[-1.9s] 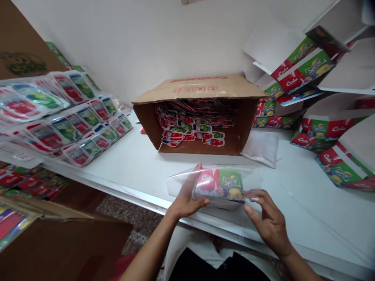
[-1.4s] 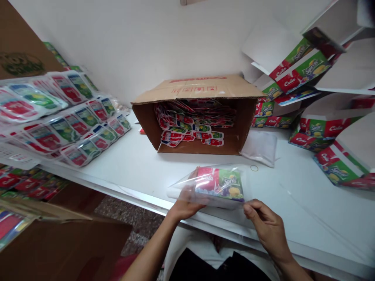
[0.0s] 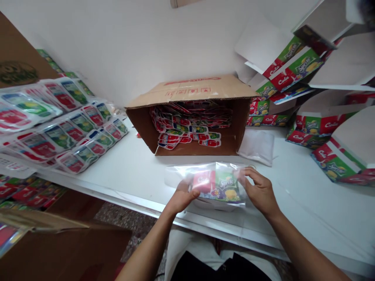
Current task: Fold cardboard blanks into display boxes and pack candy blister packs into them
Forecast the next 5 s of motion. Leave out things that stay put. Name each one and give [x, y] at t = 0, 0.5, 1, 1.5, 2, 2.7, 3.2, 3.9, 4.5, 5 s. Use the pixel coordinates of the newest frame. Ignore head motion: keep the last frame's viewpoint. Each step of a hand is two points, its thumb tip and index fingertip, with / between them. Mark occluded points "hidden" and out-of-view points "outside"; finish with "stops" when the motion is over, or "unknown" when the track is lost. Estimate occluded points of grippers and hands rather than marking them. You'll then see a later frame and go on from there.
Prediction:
clear plastic bag: [209, 180] [215, 162] [214, 158] [208, 162] [217, 178] [216, 182] [220, 187] [218, 180] [217, 178] [213, 175]
left hand: [201, 189]/[203, 171] [207, 194]/[206, 173] [194, 172]/[201, 167] [196, 175]/[204, 175] [206, 190]/[201, 171] [208, 203]/[197, 167] [208, 210]/[199, 168] [201, 197]/[204, 167] [205, 197]/[190, 166] [200, 195]/[199, 168]
right hand: [238, 178]/[237, 174] [239, 153]/[236, 154] [250, 151]/[249, 148] [239, 189]/[236, 176] [243, 209]/[238, 194] [238, 190]/[230, 175] [231, 212]/[234, 186] [228, 221]/[233, 203] [233, 208]/[232, 197] [227, 206]/[232, 184]

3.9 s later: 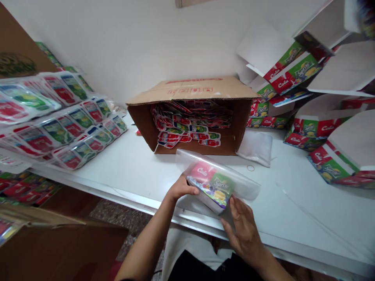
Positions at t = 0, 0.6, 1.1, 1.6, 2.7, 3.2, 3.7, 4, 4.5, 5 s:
clear plastic bag: [217, 179] [217, 176] [212, 174] [216, 184] [213, 208] [221, 203] [223, 204] [224, 196] [226, 203] [237, 217]
left hand: [201, 195]/[203, 166] [205, 195]/[189, 164] [200, 193]/[198, 167] [201, 193]/[200, 168] [211, 200]/[208, 194] [223, 201]/[222, 195] [226, 201]/[223, 197] [221, 201]/[220, 200] [225, 204]/[225, 203] [240, 209]/[247, 212]
right hand: [226, 219]/[232, 201] [231, 206]/[231, 195] [225, 204]/[231, 182] [227, 207]/[234, 188] [243, 210]/[235, 203] [250, 205]/[244, 203] [250, 204]/[243, 198] [252, 202]/[246, 199] [258, 202]/[257, 213] [260, 215]/[259, 227]

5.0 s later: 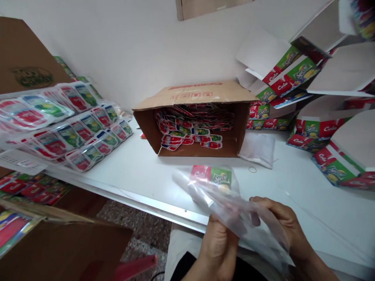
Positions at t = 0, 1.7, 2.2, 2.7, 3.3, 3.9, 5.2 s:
clear plastic bag: [236, 215] hidden [199, 213] [219, 200] [216, 199] [213, 203] [211, 197]
right hand: [258, 213]/[257, 225] [214, 167]/[212, 163] [210, 167]/[210, 169] [213, 176]/[212, 174] [208, 173]/[205, 173] [203, 170]/[200, 168] [209, 180]/[203, 172]

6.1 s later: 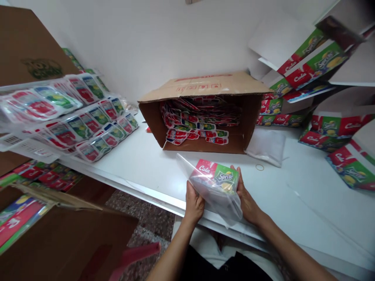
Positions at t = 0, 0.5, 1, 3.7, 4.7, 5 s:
clear plastic bag: [213, 191] [211, 194] [213, 195] [211, 174] [211, 167] [212, 167]
left hand: [205, 187]/[198, 176] [214, 195]/[197, 176] [213, 191]/[195, 174] [207, 178]/[198, 164] [217, 194]/[213, 167] [226, 200]/[229, 170]
right hand: [234, 192]/[239, 169] [228, 200]/[240, 174] [232, 203]/[235, 185] unknown

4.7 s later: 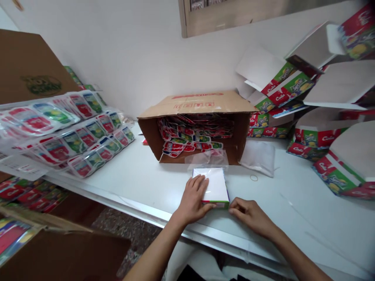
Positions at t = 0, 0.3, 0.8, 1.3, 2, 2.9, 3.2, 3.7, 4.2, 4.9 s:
red and green Cola/Sprite display box: [210, 187] [212, 187] [210, 185] [209, 184] [208, 186] [205, 186] [204, 187] [203, 190] stops
left hand: [216, 206]/[211, 179] [225, 212]/[226, 182] [225, 210]/[230, 181] [224, 208]/[230, 178] [219, 210]/[227, 182] [217, 210]/[224, 183] [215, 213]/[222, 184] [214, 215]/[223, 188] stops
right hand: [231, 205]/[232, 209] [229, 169]/[228, 171] [229, 174]/[227, 176] [226, 182]/[222, 184] [225, 175]/[224, 175] [226, 175]/[223, 176] [220, 173]/[220, 172] [223, 175]/[220, 170] [224, 175]/[222, 168] [220, 175]/[217, 175]

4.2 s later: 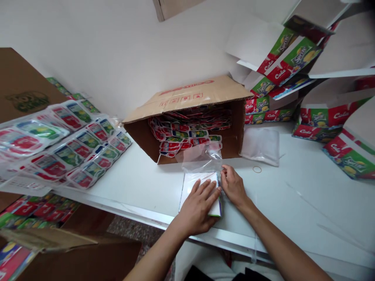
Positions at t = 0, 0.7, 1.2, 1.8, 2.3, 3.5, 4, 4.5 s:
red and green Cola/Sprite display box: [201, 194] [200, 195] [200, 195] [197, 188] [196, 191] [200, 183] stops
clear plastic bag: [202, 182] [200, 182] [200, 182] [195, 179] [196, 184] [202, 201] [203, 200] [202, 204]
left hand: [215, 222]/[222, 190] [214, 220]/[222, 190] [215, 220]/[219, 188] [213, 207]/[203, 180] [200, 207]/[175, 181] [194, 196]/[184, 190] [193, 198]/[190, 188] [183, 202]/[183, 194]
right hand: [223, 173]/[221, 166] [219, 173]/[216, 173] [218, 181]/[219, 184] [220, 188]/[213, 183] [215, 208]/[221, 178] [217, 198]/[221, 202] [214, 195]/[216, 191] [217, 198]/[222, 198]

